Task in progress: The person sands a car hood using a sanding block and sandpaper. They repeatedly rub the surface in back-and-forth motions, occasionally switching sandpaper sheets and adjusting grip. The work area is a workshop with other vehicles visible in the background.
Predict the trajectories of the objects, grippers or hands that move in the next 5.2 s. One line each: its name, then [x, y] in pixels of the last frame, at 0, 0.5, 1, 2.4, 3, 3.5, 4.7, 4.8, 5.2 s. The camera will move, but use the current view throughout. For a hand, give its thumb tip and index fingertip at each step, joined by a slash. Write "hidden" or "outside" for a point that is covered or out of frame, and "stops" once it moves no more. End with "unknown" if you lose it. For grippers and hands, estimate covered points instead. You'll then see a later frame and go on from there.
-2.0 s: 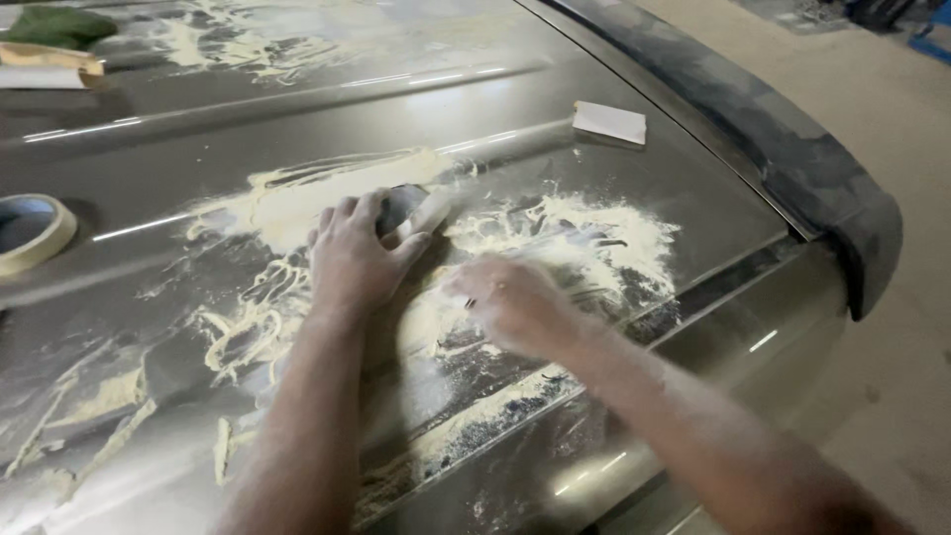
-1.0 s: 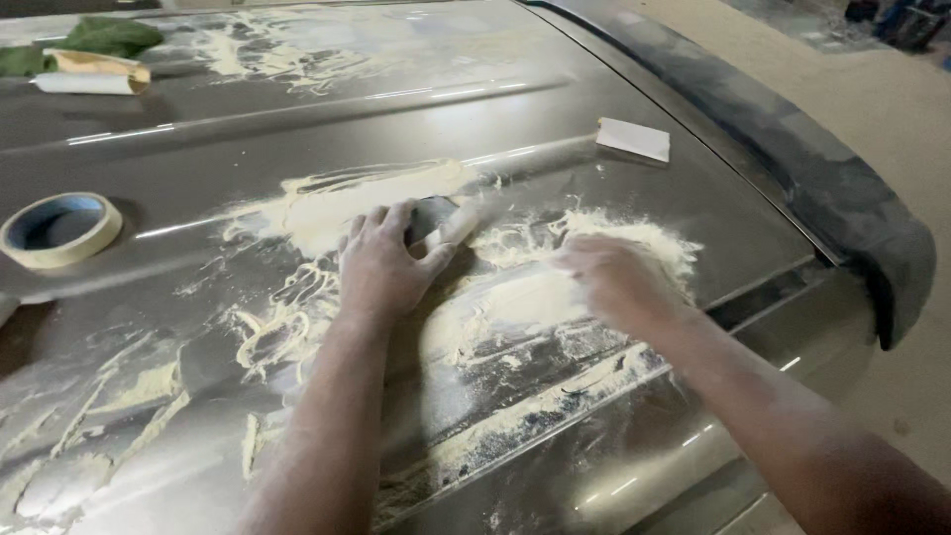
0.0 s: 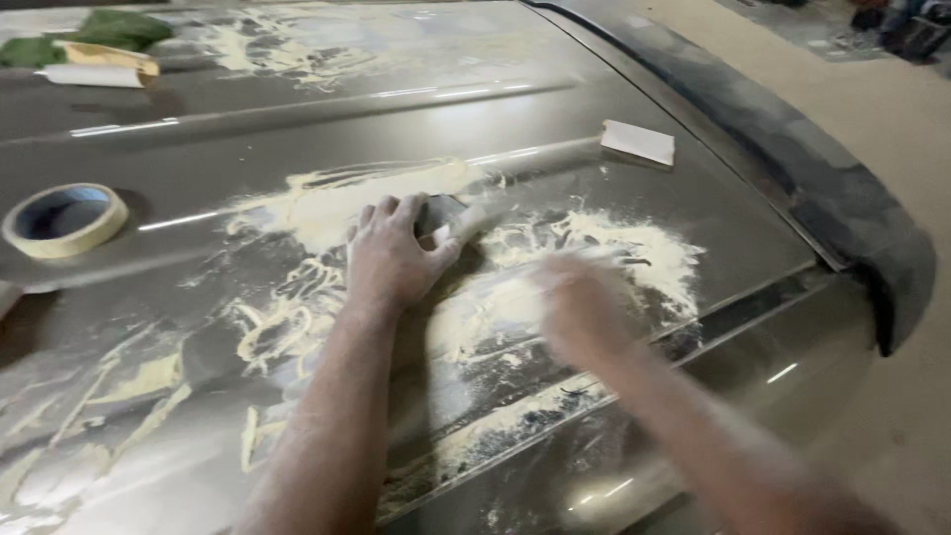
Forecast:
small folded white sandpaper: [538, 285] [500, 297] [467, 308] [552, 275] [489, 297] [543, 275] [516, 324] [567, 313] [614, 352]
right hand: [554, 290]/[525, 282] [535, 298]/[512, 303] [505, 308]/[481, 311] [551, 287]/[527, 292] [524, 297]/[510, 317] [539, 288]/[533, 298] [556, 352]/[548, 342] [573, 321]/[554, 291] [599, 335]/[629, 347]

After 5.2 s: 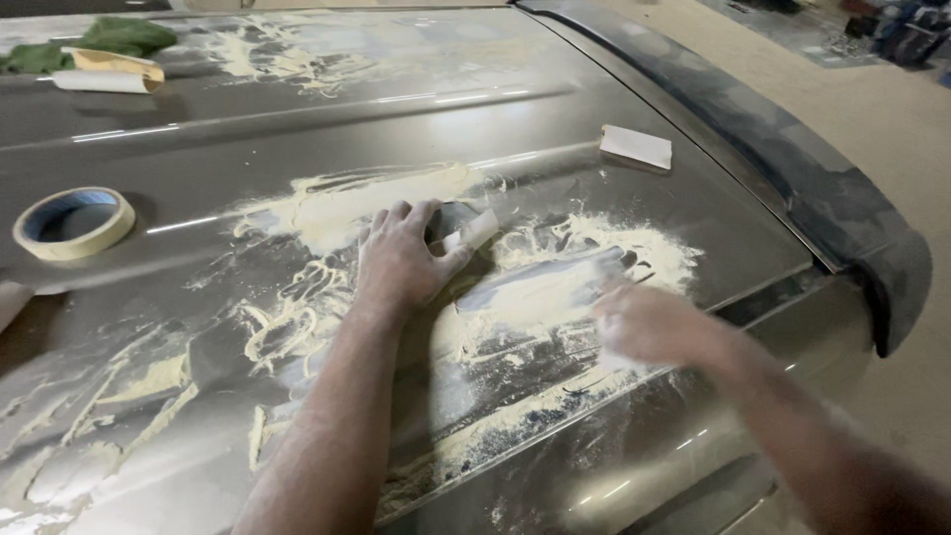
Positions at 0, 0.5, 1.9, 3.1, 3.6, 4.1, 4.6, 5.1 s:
small folded white sandpaper: [615, 354] [550, 409] [580, 322] [532, 342] [615, 312] [575, 324] [514, 351] [505, 321]
right hand: [600, 337]/[630, 348] [547, 408]/[573, 406] [615, 345]/[571, 330] [571, 348]/[533, 340] [616, 334]/[576, 313] [592, 345]/[559, 329] [553, 355]/[517, 350] [541, 329]/[506, 313]

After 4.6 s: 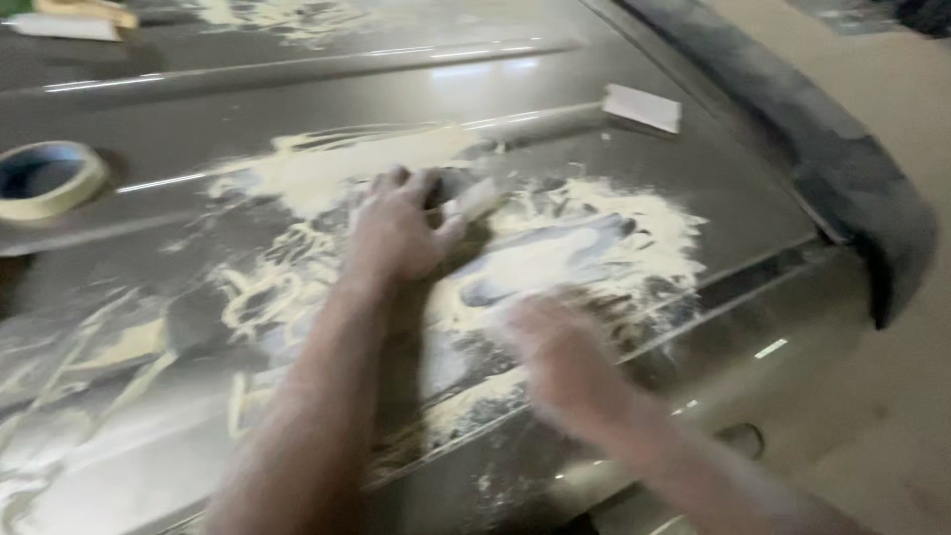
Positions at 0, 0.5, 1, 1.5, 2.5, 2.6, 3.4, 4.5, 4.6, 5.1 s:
small folded white sandpaper: [508, 320] [500, 289] [505, 257] [486, 278] [545, 224] [538, 238] [568, 233] [516, 262] [510, 264] [519, 260]
blue-grey sanding block with sandpaper: [461, 198] [456, 198] [458, 195] [458, 197] [446, 182] [448, 181] [449, 184] stops
right hand: [547, 324]/[511, 318] [536, 297]/[500, 281] [538, 289]/[537, 297] [526, 265]/[488, 270] [572, 233]/[559, 226] [561, 235]/[550, 224] [565, 239]/[561, 228] [546, 263]/[526, 252] [534, 261]/[504, 248] [531, 266]/[525, 272]

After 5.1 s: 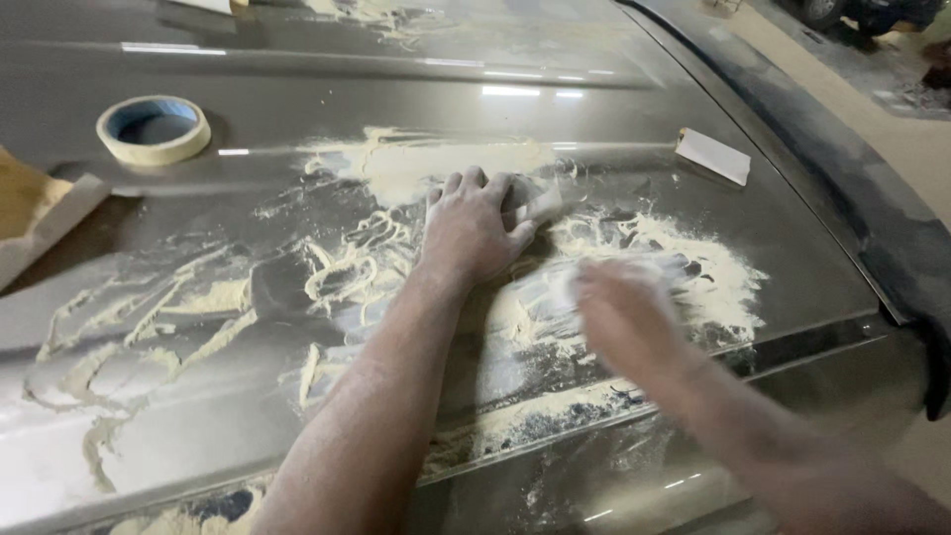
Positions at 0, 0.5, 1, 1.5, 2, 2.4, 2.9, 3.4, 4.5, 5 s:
small folded white sandpaper: [576, 284] [570, 284] [646, 276] [581, 275] [573, 289] [609, 277] [580, 281] [552, 288] [532, 303] [676, 276]
left hand: [536, 223]/[507, 177] [535, 229]/[509, 187] [533, 229]/[511, 187] [534, 232]/[513, 190] stops
right hand: [589, 292]/[579, 297] [588, 287]/[572, 277] [635, 289]/[611, 290] [612, 291]/[609, 301] [601, 284]/[574, 282] [604, 281]/[587, 279] [579, 280]/[566, 284] [581, 301]/[580, 298] [570, 299]/[572, 308] [677, 280]/[654, 276]

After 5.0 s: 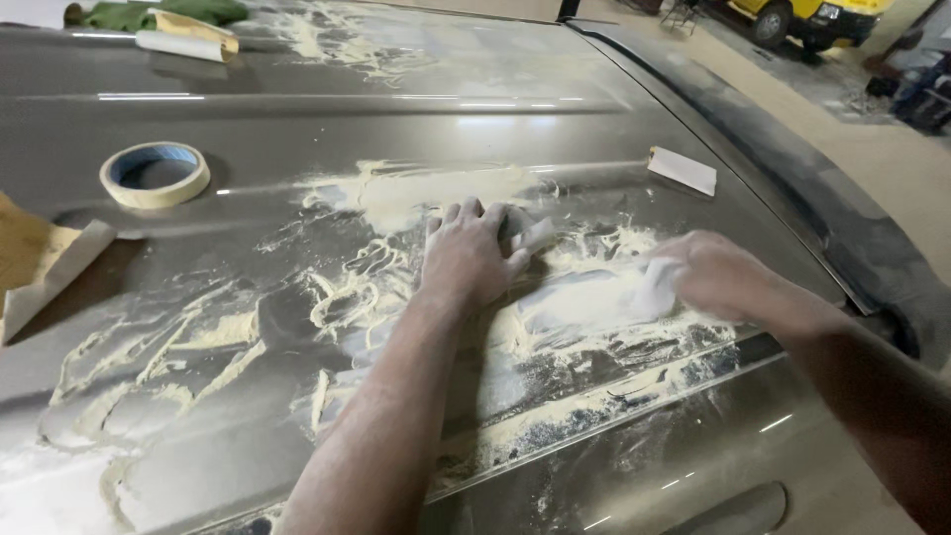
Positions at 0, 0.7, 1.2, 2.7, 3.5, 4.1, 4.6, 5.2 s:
small folded white sandpaper: [657, 285] [547, 379] [601, 359] [525, 217] [523, 227] [513, 240] [475, 297] [338, 321]
blue-grey sanding block with sandpaper: [522, 230] [523, 231] [521, 232] [267, 282] stops
left hand: [527, 255]/[502, 211] [521, 257]/[496, 217] [515, 261]/[490, 214] [572, 355]/[509, 292] [515, 427]/[442, 366] [445, 415]/[346, 383] [539, 385]/[452, 333] [339, 323]/[336, 301]
right hand: [658, 288]/[636, 287] [578, 364]/[561, 361] [625, 341]/[603, 325] [534, 235]/[519, 220] [536, 248]/[521, 230] [531, 264]/[507, 239] [503, 305]/[489, 289] [513, 315]/[484, 288]

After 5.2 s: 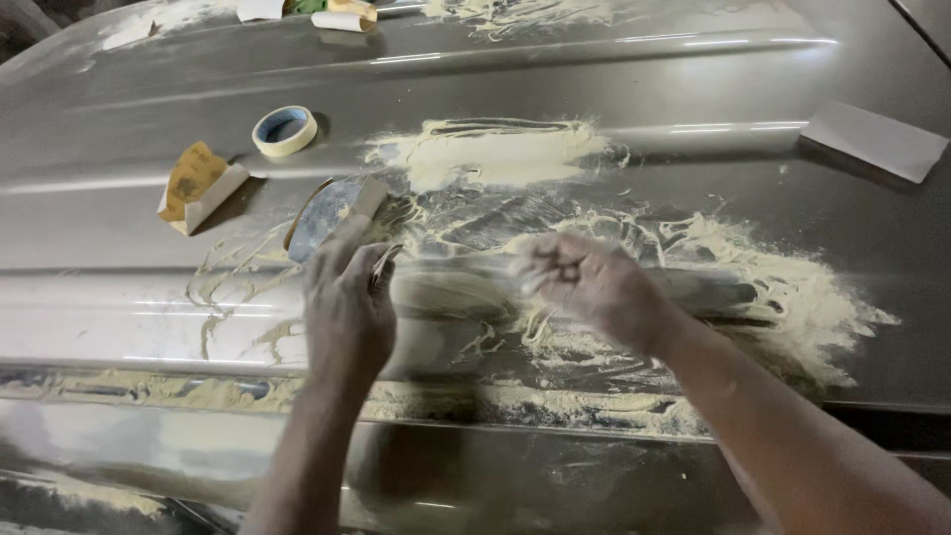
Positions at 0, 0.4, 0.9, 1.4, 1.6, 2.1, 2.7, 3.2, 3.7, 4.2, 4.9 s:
small folded white sandpaper: [386, 263] [425, 278] [498, 284] [488, 289] [397, 278] [481, 290] [423, 291] [484, 307] [478, 318] [436, 298] [493, 310]
left hand: [388, 265]/[387, 247] [416, 284]/[426, 266] [472, 306]/[499, 273] [454, 318]/[486, 278] [406, 318]/[429, 280] [466, 310]/[491, 283] [414, 329]/[419, 305] [467, 342]/[472, 302] [449, 335]/[455, 311] [440, 327]/[446, 304] [475, 330]/[479, 290]
right hand: [539, 290]/[518, 257] [618, 187]/[613, 178] [591, 203]/[591, 197] [595, 216]/[592, 207] [594, 212]/[593, 205] [575, 217]/[571, 208] [585, 220]/[581, 212] [580, 224]/[576, 214] [591, 227]/[588, 213] [592, 218]/[589, 209] [600, 227]/[601, 214]

